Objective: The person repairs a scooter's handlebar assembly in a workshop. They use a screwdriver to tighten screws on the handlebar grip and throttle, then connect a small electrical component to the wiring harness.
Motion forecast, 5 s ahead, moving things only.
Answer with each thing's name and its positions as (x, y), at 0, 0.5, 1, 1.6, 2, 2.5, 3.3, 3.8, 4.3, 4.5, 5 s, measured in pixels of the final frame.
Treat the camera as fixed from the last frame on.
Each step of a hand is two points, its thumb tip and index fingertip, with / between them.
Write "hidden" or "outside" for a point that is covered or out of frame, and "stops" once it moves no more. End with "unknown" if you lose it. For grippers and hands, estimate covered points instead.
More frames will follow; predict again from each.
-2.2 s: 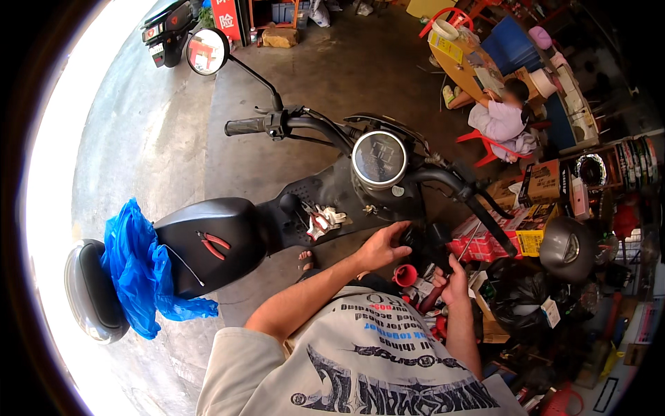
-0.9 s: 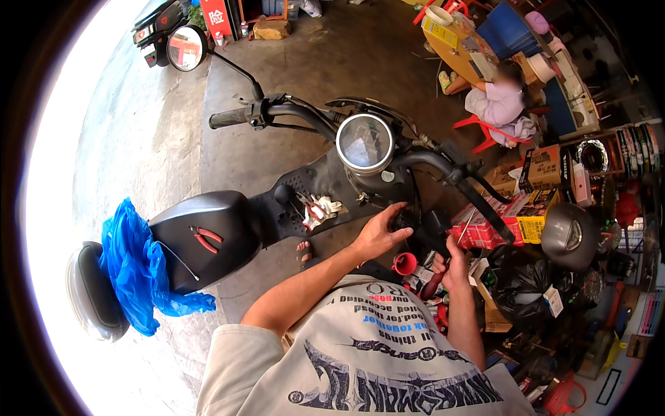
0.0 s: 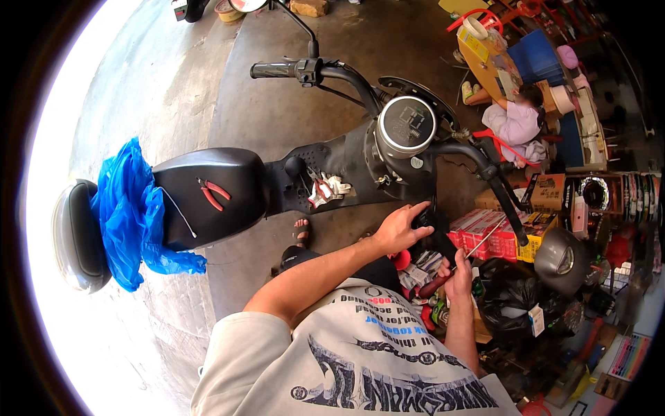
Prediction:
black throttle grip with cable: (437, 235) (456, 233) (469, 211) (463, 224) (468, 217) (468, 211) (468, 209) (466, 211) (459, 215) (462, 220) (461, 224)
long red-handled screwdriver: (462, 261) (480, 247) (488, 222) (490, 238) (494, 219) (492, 217) (489, 211) (487, 213) (486, 226) (487, 232) (485, 234)
left hand: (430, 231)/(426, 203) (452, 234)/(441, 208) (461, 217)/(449, 193) (457, 219)/(446, 198) (459, 227)/(453, 203) (454, 221)/(448, 193) (458, 223)/(453, 202) (458, 222)/(451, 208) (455, 229)/(446, 204) (455, 231)/(445, 204) (454, 234)/(444, 208)
right hand: (464, 248)/(453, 251) (481, 232)/(470, 244) (487, 205)/(476, 219) (485, 226)/(474, 233) (488, 208)/(477, 220) (488, 207)/(478, 216) (490, 202)/(484, 215) (488, 206)/(480, 211) (488, 209)/(480, 224) (488, 215)/(480, 227) (483, 226)/(477, 221)

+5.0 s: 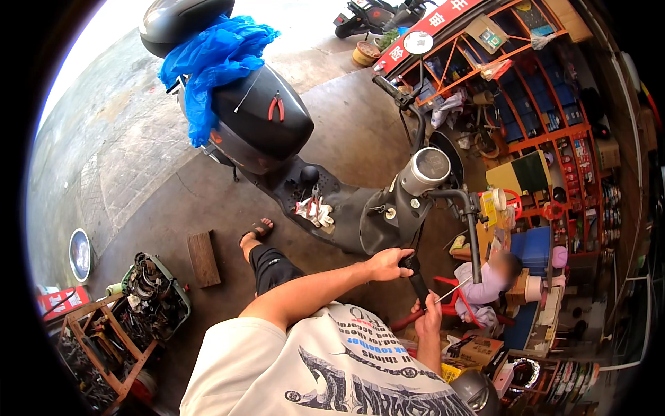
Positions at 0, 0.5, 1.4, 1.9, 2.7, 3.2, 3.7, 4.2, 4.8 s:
black throttle grip with cable: (417, 279) (417, 275) (419, 274) (413, 279) (418, 274) (429, 262) (429, 261) (425, 262) (420, 264)
long red-handled screwdriver: (429, 305) (430, 302) (429, 301) (423, 305) (427, 302) (447, 284) (446, 283) (443, 285) (435, 292)
left hand: (410, 275)/(413, 254) (412, 273)/(415, 250) (410, 269)/(413, 245) (403, 277)/(408, 250) (410, 271)/(414, 246) (423, 254)/(420, 237) (424, 251)/(420, 239) (421, 252)/(417, 238) (417, 255)/(412, 237)
right hand: (432, 294)/(427, 291) (431, 292)/(429, 288) (439, 285)/(426, 292) (432, 291)/(420, 298) (437, 286)/(425, 295) (449, 269)/(437, 284) (443, 273)/(440, 273) (441, 275)/(437, 276) (443, 275)/(430, 286)

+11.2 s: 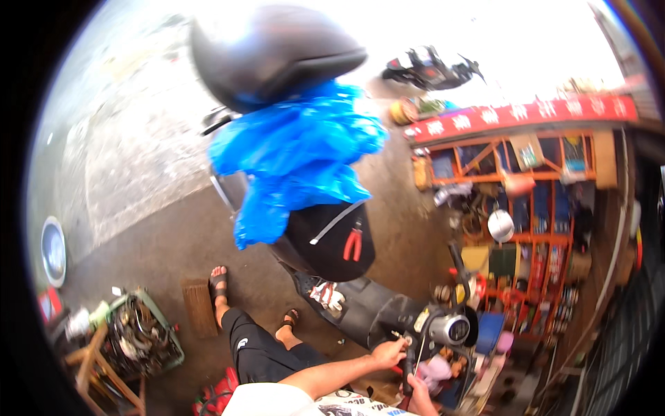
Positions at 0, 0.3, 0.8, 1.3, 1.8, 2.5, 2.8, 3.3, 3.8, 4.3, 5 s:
black throttle grip with cable: (407, 366) (395, 379) (398, 377) (395, 377) (395, 379) (386, 380) (386, 379) (388, 378) (388, 377) (397, 381) (404, 383)
long red-handled screwdriver: (414, 376) (396, 391) (395, 386) (397, 386) (398, 386) (392, 385) (391, 383) (392, 383) (393, 383) (401, 387) (407, 388)
left hand: (404, 353)/(403, 346) (397, 365)/(399, 358) (400, 366)/(403, 362) (403, 350)/(401, 347) (453, 268)/(449, 271) (456, 270)/(452, 273) (456, 269)/(451, 272) (458, 269)/(453, 272) (455, 267)/(451, 270) (437, 268)/(435, 273) (416, 366)/(403, 369)
right hand: (408, 377)/(402, 382) (395, 387)/(389, 389) (392, 389)/(386, 389) (394, 388)/(390, 389) (394, 390)/(389, 387) (385, 390)/(378, 389) (384, 390)/(379, 388) (387, 388)/(381, 387) (386, 388)/(381, 389) (397, 391)/(390, 390) (404, 393)/(395, 392)

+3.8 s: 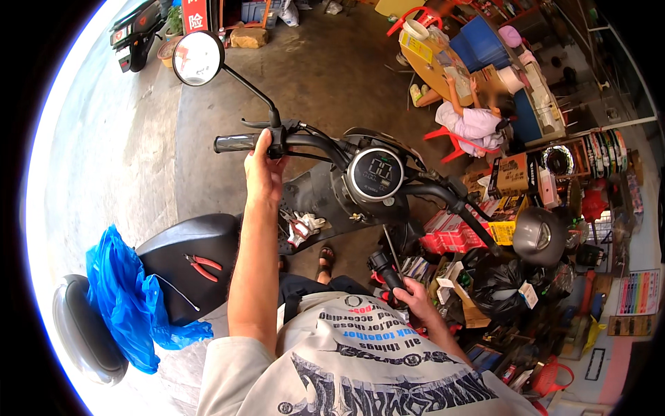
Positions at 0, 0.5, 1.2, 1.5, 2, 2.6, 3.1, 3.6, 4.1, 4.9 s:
black throttle grip with cable: (389, 274) (398, 275) (401, 276) (405, 276) (403, 274) (382, 268) (378, 276) (401, 265) (401, 261) (408, 248)
long red-handled screwdriver: (401, 274) (409, 274) (413, 276) (417, 276) (414, 278) (396, 273) (394, 283) (421, 292) (438, 244) (374, 168)
left hand: (265, 134)/(274, 134) (257, 163)/(273, 156) (390, 252)/(390, 255) (396, 256)/(396, 256) (393, 253)/(392, 246) (382, 249)/(381, 238) (382, 260)/(378, 252) (406, 283)/(407, 251) (413, 270)/(407, 246) (421, 251)/(403, 239)
right hand: (394, 291)/(395, 291) (403, 290)/(400, 289) (409, 291)/(403, 293) (412, 291)/(406, 293) (403, 292)/(403, 284) (389, 285)/(391, 277) (387, 294)/(391, 287) (417, 294)/(414, 293) (436, 249)/(431, 250) (372, 173)/(372, 168)

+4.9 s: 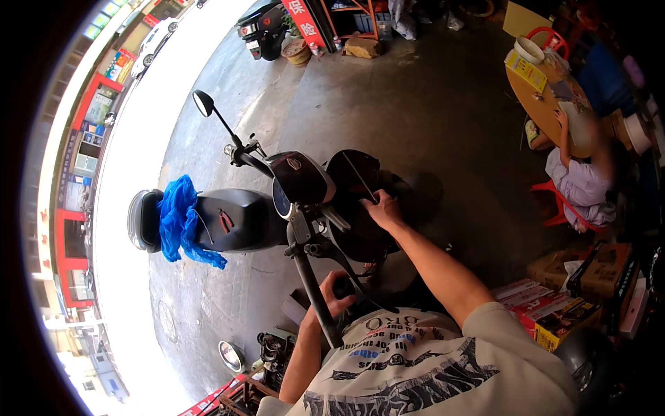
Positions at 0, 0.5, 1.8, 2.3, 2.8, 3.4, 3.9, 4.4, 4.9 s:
black throttle grip with cable: (343, 288) (365, 310) (377, 286) (389, 286) (394, 278) (400, 270) (394, 295) (389, 291) (386, 290)
long red-handled screwdriver: (372, 198) (385, 201) (396, 202) (394, 206) (393, 202) (419, 188) (367, 201) (390, 182) (386, 182)
small wiring harness connector: hidden hidden (387, 213) (384, 219) (385, 213) (376, 205) (358, 207) (377, 197) (381, 200)
left hand: (354, 299)/(347, 277) (380, 315)/(365, 298) (390, 288)/(371, 274) (405, 284)/(382, 275) (410, 275)/(387, 268) (416, 267)/(394, 258) (410, 291)/(388, 283) (405, 287)/(382, 276) (403, 288)/(384, 277)
right hand: (363, 202)/(374, 197) (387, 208)/(386, 200) (388, 204)/(390, 213) (387, 215)/(387, 221) (385, 204)/(387, 214) (412, 194)/(417, 198) (357, 204)/(350, 199) (376, 189)/(379, 192) (378, 198)/(382, 200)

